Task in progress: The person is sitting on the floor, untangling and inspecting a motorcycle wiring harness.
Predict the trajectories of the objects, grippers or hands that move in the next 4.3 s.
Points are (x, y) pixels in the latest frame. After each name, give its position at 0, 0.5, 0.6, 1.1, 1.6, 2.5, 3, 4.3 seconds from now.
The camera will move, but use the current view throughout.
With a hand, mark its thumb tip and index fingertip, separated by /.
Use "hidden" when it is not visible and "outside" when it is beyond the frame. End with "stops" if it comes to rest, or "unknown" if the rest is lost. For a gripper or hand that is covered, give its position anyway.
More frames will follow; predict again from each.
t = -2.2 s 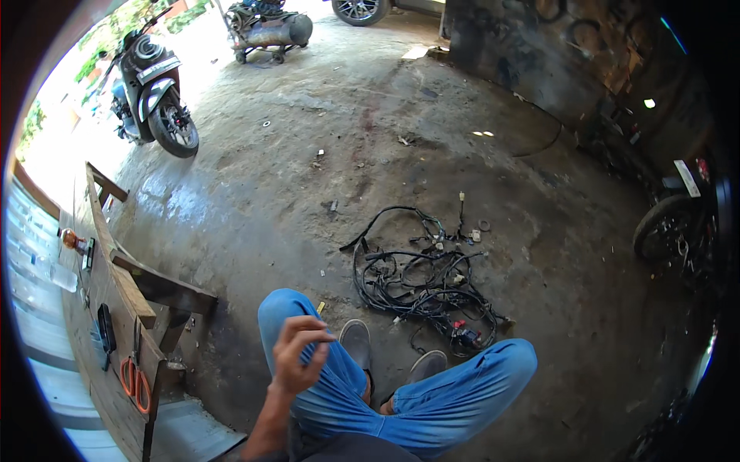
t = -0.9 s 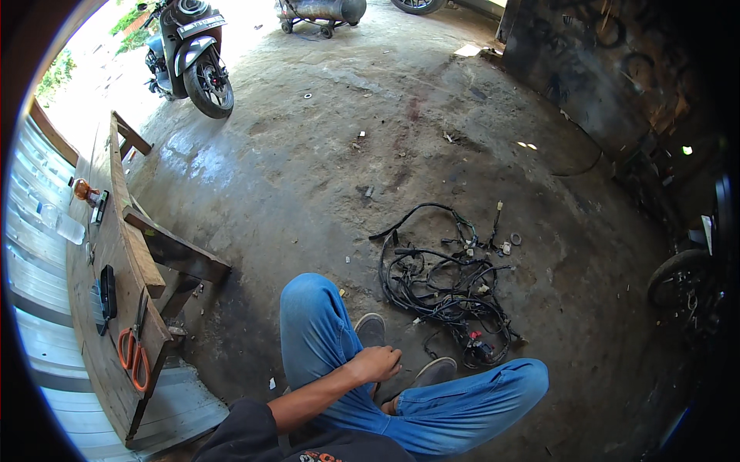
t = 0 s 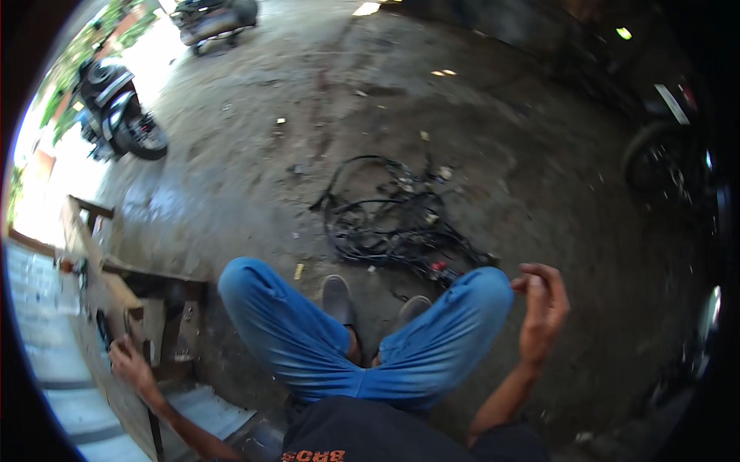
orange-handled scissors: (127, 350) (241, 330) (332, 308) (377, 315) (372, 332) (375, 349) (378, 341) (400, 317)
left hand: (126, 335)/(120, 339) (231, 310)/(248, 303) (309, 266)/(326, 289) (373, 265)/(373, 278) unknown
right hand: (536, 281)/(528, 271) (356, 344)/(352, 314) (354, 334)/(365, 292) (366, 323)/(377, 300) (366, 326)/(374, 314) (371, 345)/(381, 341) (376, 336)/(387, 333) (392, 319)/(405, 307)

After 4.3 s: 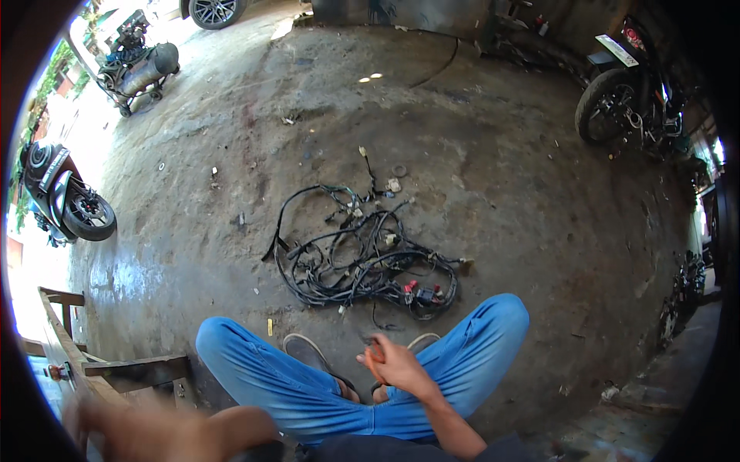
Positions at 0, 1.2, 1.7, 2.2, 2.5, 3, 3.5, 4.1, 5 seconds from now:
orange-handled scissors: (372, 356) (411, 313) (443, 262) (426, 279) (345, 346) (423, 254) (476, 73) (329, 289) (394, 339)
black motorcycle wiring harness: (364, 254) (349, 226) (358, 244) (360, 255) (368, 256) (345, 224) (364, 210) (365, 216) (378, 212)
left hand: (125, 397)/(107, 349) (261, 106)/(264, 129) (356, 304)/(352, 296) (281, 215)/(271, 201) (286, 212)/(276, 213) (176, 174)/(196, 196) (185, 217)/(209, 228) (218, 240)/(242, 263) (274, 217)/(307, 222)
right hand: (365, 359)/(374, 342) (397, 304)/(410, 304) (440, 263)/(454, 252) (424, 276)/(431, 265) (340, 345)/(341, 330) (397, 229)/(408, 218) (465, 73)/(472, 70) (313, 286)/(312, 263) (344, 282)/(343, 260)

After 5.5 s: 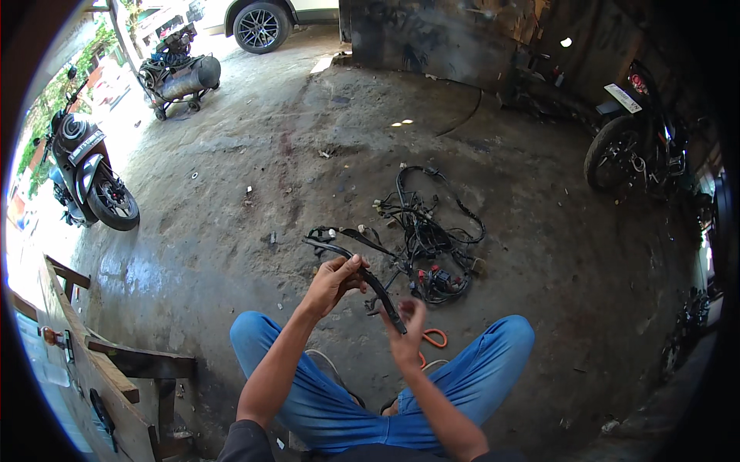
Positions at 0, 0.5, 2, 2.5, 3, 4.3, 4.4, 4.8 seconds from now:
black motorcycle wiring harness: (410, 240) (424, 243) (418, 238) (418, 237) (419, 244) (432, 231) (434, 233) (419, 237)
left hand: (353, 257)/(364, 268) (357, 268)/(366, 272) (361, 272)/(370, 280) (367, 283)/(368, 285) (361, 271)/(367, 280) (344, 275)/(348, 278) (351, 274)/(350, 274) (316, 264)/(326, 268)
right hand: (382, 315)/(391, 308) (376, 303)/(373, 291) (415, 268)/(406, 271) (433, 271)/(411, 265) (364, 312)/(366, 291) (389, 306)/(385, 293) (363, 323)/(355, 320) (439, 258)/(459, 252)

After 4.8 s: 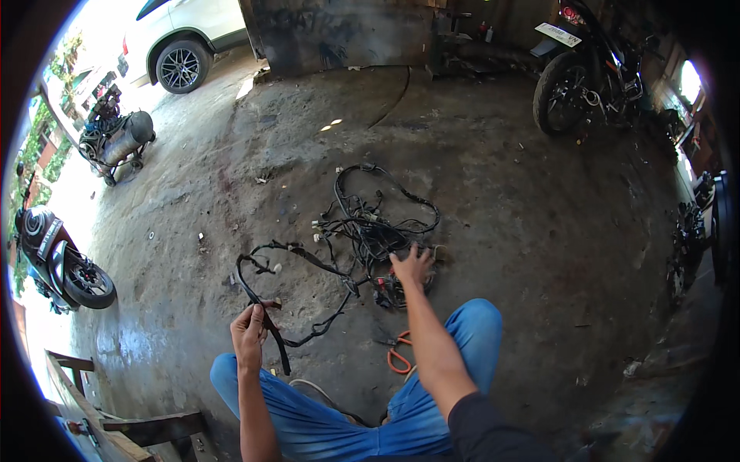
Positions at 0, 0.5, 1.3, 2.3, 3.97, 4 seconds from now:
black motorcycle wiring harness: (361, 245) (351, 255) (339, 275) stops
left hand: (257, 307)/(271, 306) (254, 293)/(267, 291) (290, 306)/(293, 291) (308, 317)/(302, 310) (314, 322)/(318, 322) (314, 322)/(318, 322)
right hand: (394, 257)/(414, 244) (348, 317)/(357, 310) (303, 339)/(304, 306) (374, 264)/(367, 264) (370, 272)/(360, 286) (371, 269)/(361, 282)

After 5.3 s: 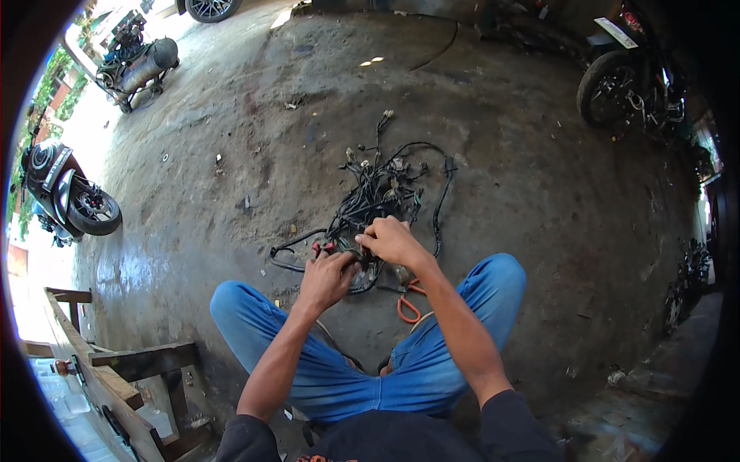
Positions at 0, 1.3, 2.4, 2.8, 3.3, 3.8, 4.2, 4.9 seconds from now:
black motorcycle wiring harness: (372, 214) (380, 213) (364, 204) (358, 209) (369, 208) stops
left hand: (356, 268)/(352, 261) (342, 241)/(335, 247) (331, 229)/(332, 230) (342, 237)/(343, 239) (340, 252)/(339, 255) (361, 270)/(356, 265) (331, 234)/(330, 244) (342, 246)/(338, 251)
right hand: (359, 244)/(367, 249) (442, 235)/(428, 250) (417, 233)/(435, 219) (362, 237)/(360, 232) (389, 207)/(390, 201) (359, 257)/(368, 260) (401, 224)/(392, 233) (392, 213)/(388, 197)

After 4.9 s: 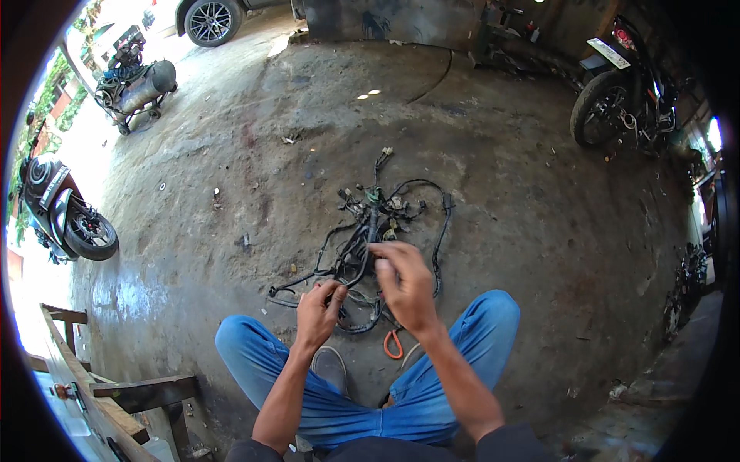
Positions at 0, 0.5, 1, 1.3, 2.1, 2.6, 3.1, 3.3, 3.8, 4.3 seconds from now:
left hand: (343, 290)/(339, 294) (355, 300)/(348, 297) (317, 286)/(321, 298) (312, 282)/(307, 291) (363, 310)/(351, 304) (318, 267)/(316, 287) (309, 259)/(305, 281) (335, 279)/(331, 289) (359, 295)/(350, 271) (358, 299)/(348, 257)
right hand: (393, 261)/(388, 244) (360, 276)/(364, 278) (441, 250)/(428, 258) (438, 248)/(445, 239) (356, 280)/(360, 285) (413, 245)/(408, 259) (424, 245)/(416, 255) (400, 254)/(426, 240) (437, 237)/(457, 229) (366, 243)/(361, 262)

